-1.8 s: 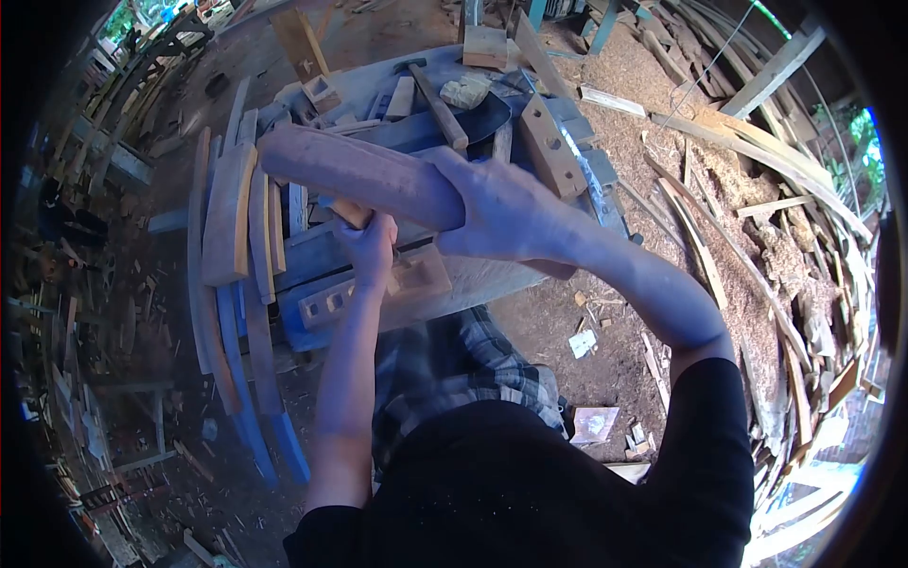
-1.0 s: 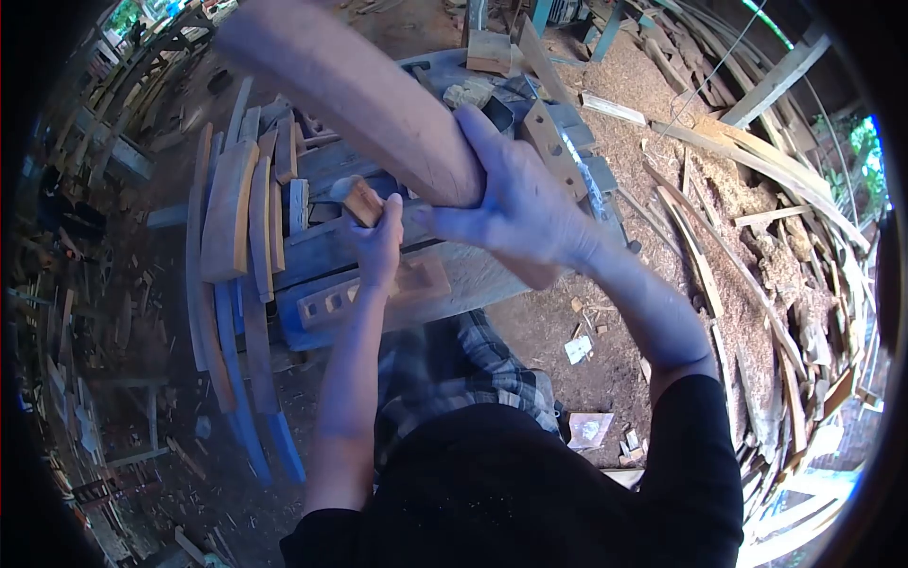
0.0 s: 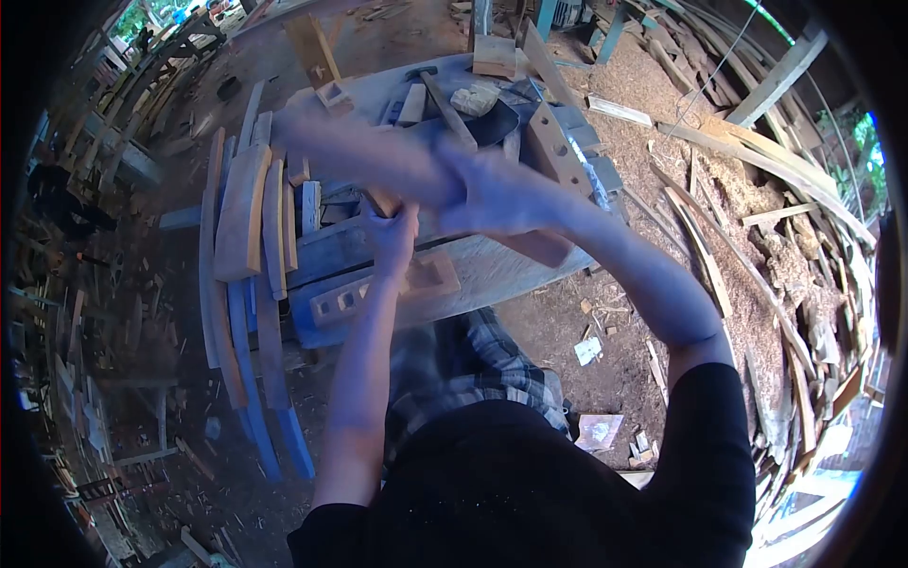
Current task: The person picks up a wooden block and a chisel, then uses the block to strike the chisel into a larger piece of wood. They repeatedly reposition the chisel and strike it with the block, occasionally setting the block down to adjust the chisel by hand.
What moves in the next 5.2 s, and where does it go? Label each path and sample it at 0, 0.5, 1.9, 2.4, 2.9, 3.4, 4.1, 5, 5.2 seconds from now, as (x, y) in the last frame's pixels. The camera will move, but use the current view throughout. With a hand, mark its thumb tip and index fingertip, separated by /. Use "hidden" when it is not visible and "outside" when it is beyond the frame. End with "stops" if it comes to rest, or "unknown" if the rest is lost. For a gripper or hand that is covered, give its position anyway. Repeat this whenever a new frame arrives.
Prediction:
long curved wooden mallet block: (423, 179) (440, 155) (368, 191) (420, 201) (460, 190) (445, 177) (507, 215) (478, 199) (500, 233)
wooden-handled chisel: (386, 206) (366, 213) (363, 243) (346, 220) (355, 230) (378, 187) (361, 224) (339, 237) (295, 261)
left hand: (410, 190)/(394, 193) (397, 201)/(380, 206) (384, 214)/(373, 217) (375, 204)/(363, 212) (381, 207)/(368, 220) (405, 184)/(395, 187) (390, 204)/(376, 214) (368, 217)/(354, 227) (325, 228)/(313, 244)
right hand: (436, 209)/(444, 148) (459, 212)/(455, 144) (420, 262)/(408, 179) (442, 245)/(437, 183) (483, 258)/(491, 205) (461, 234)/(462, 176) (513, 286)/(526, 244) (489, 274)/(503, 216) (499, 276)/(519, 244)

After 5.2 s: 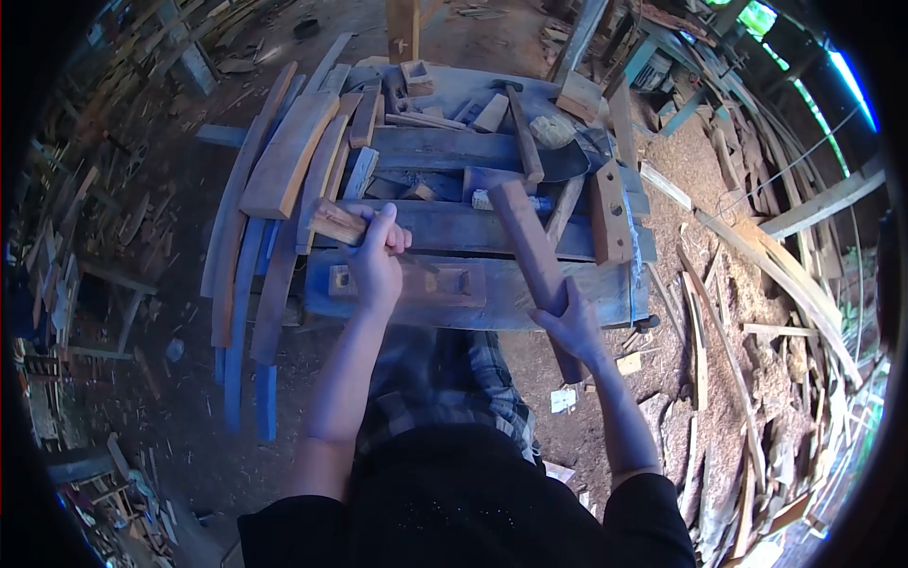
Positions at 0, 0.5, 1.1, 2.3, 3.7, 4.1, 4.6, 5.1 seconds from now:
long curved wooden mallet block: (539, 270) (484, 239) (498, 247) stops
wooden-handled chisel: (348, 229) (284, 270) (274, 284) (294, 278) (325, 310) (301, 367) (342, 355) (342, 367)
wooden workpiece with square mortises: (407, 283) (407, 283) (441, 317) (669, 342) (412, 274) stops
left hand: (390, 208)/(372, 219) (323, 248)/(306, 260) (306, 266)/(300, 276) (329, 267)/(320, 282) (345, 311)/(337, 299) (322, 367)/(311, 356) (352, 372)/(335, 363) (345, 386)/(335, 378)
right hand: (532, 312)/(559, 289) (467, 292)/(485, 253) (476, 368)/(490, 328) (644, 377)/(646, 371) (500, 378)/(511, 355) (372, 387)/(367, 369) (446, 356)/(451, 328) (482, 333)/(494, 331)

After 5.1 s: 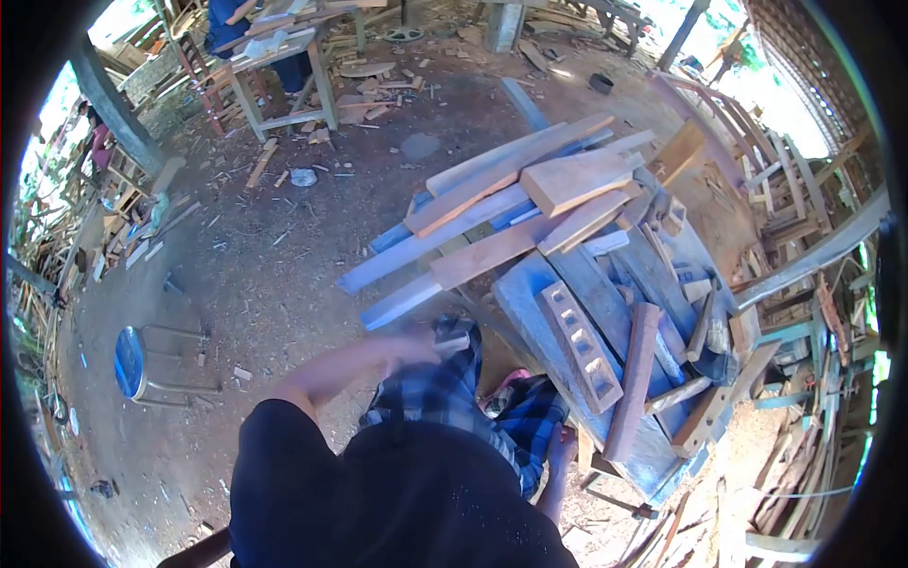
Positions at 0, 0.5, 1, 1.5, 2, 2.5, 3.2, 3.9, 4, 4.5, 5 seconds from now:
long curved wooden mallet block: (636, 381) (636, 381) (636, 381) (636, 381) (636, 381) (638, 368) (662, 433) (686, 493) (693, 495) (719, 505) (700, 513)
wooden-handled chisel: (448, 345) (464, 359) (483, 361) (492, 371) (563, 331) (643, 301) (650, 350) (614, 466) (625, 465) (645, 430) (620, 457)
left hand: (437, 359)/(432, 345) (447, 375)/(444, 360) (466, 375)/(470, 355) (478, 385)/(485, 362) (573, 357)/(569, 344) (663, 321)/(650, 320) (663, 375)/(648, 369) (622, 464)/(629, 452) (627, 465)/(638, 452) (642, 435)/(645, 420) (623, 454)/(632, 440)
right hand: (557, 423)/(560, 429) (525, 426)/(535, 419) (551, 407)/(563, 402) (497, 422)/(501, 409) (647, 415)/(665, 409) (619, 408)/(655, 394) (629, 459)/(650, 450) (625, 505)/(657, 503) (634, 507)/(661, 506) (650, 520)/(691, 514) (634, 509)/(673, 511)

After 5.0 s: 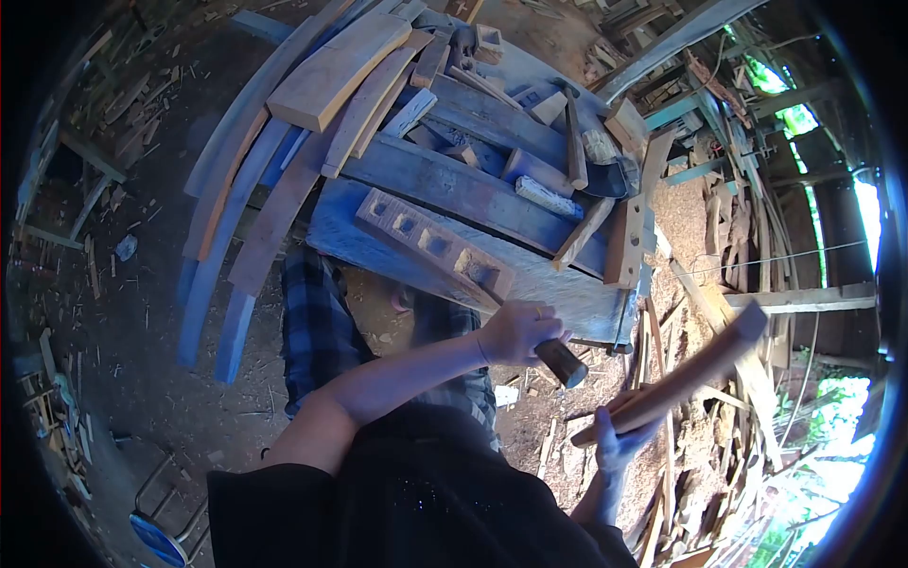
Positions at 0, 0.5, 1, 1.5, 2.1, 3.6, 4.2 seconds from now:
long curved wooden mallet block: (680, 383) (680, 355) (662, 327) (669, 353) (619, 334) (693, 395) (659, 376)
wooden-handled chisel: (553, 355) (572, 313) (567, 293) (555, 360) (562, 290) (588, 304) (589, 306)
left hand: (555, 347)/(557, 331) (575, 320)/(569, 305) (569, 301)/(559, 290) (551, 355)/(560, 337) (572, 301)/(561, 286) (585, 316)/(591, 291) (580, 314)/(584, 295)
right hand: (601, 411)/(647, 387) (621, 413)/(652, 381) (615, 396)/(657, 355) (607, 409)/(649, 377) (604, 400)/(636, 355) (654, 399)/(673, 386) (611, 396)/(621, 379)

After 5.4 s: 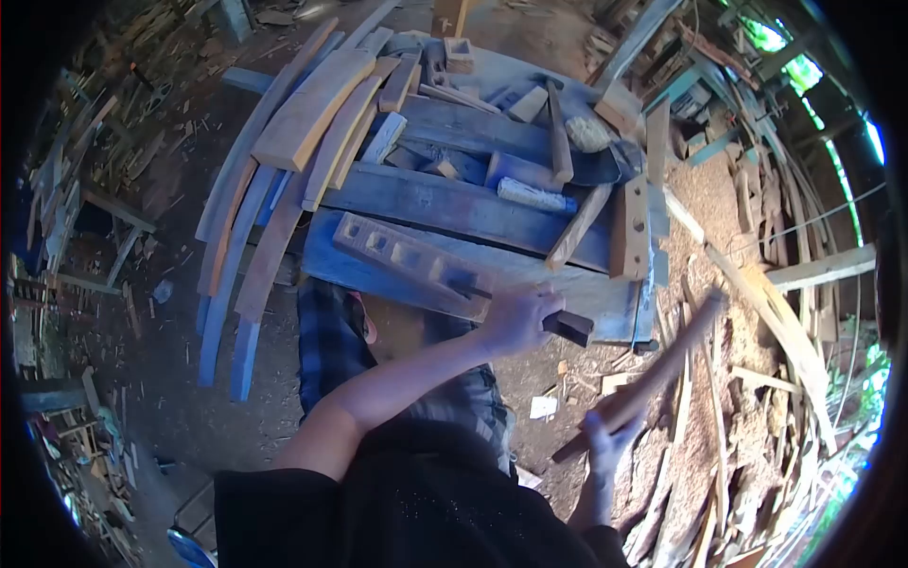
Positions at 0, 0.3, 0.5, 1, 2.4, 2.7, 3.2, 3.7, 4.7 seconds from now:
long curved wooden mallet block: (653, 381) (613, 373) (662, 369) (599, 349) (595, 363) (618, 368) (590, 361) (628, 362) (602, 368)
wooden-handled chisel: (558, 322) (551, 312) (562, 317) (552, 286) (530, 325) (551, 336) (535, 325) (541, 326) (552, 310)
left hand: (549, 321)/(552, 310) (544, 311)/(547, 299) (554, 318)/(557, 303) (551, 297)/(547, 279) (524, 325)/(530, 310) (542, 341)/(549, 319) (532, 325)/(528, 312) (532, 329)/(533, 312) (552, 314)/(543, 303)
right hand: (585, 414)/(617, 389) (567, 411)/(602, 385) (599, 408)/(635, 380) (568, 401)/(607, 366) (549, 410)/(582, 378) (564, 412)/(597, 383) (554, 416)/(590, 379) (570, 413)/(601, 377) (561, 418)/(595, 384)

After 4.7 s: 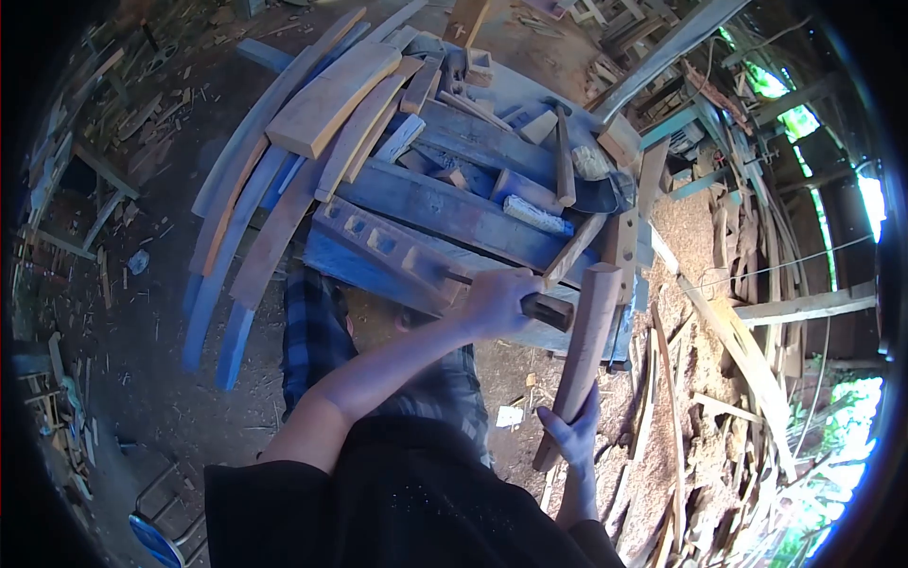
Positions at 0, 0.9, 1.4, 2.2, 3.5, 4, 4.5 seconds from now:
long curved wooden mallet block: (582, 365) (631, 380) (566, 365) (569, 362) (646, 381) (627, 367) (569, 349)
wooden-handled chisel: (539, 307) (542, 318) (538, 313) (535, 314) (529, 309) (543, 313) (524, 291)
right hand: (541, 410)/(573, 380) (563, 413)/(597, 385) (537, 411)/(569, 383) (541, 410)/(578, 374) (558, 411)/(591, 380) (570, 413)/(605, 379) (547, 405)/(578, 370)

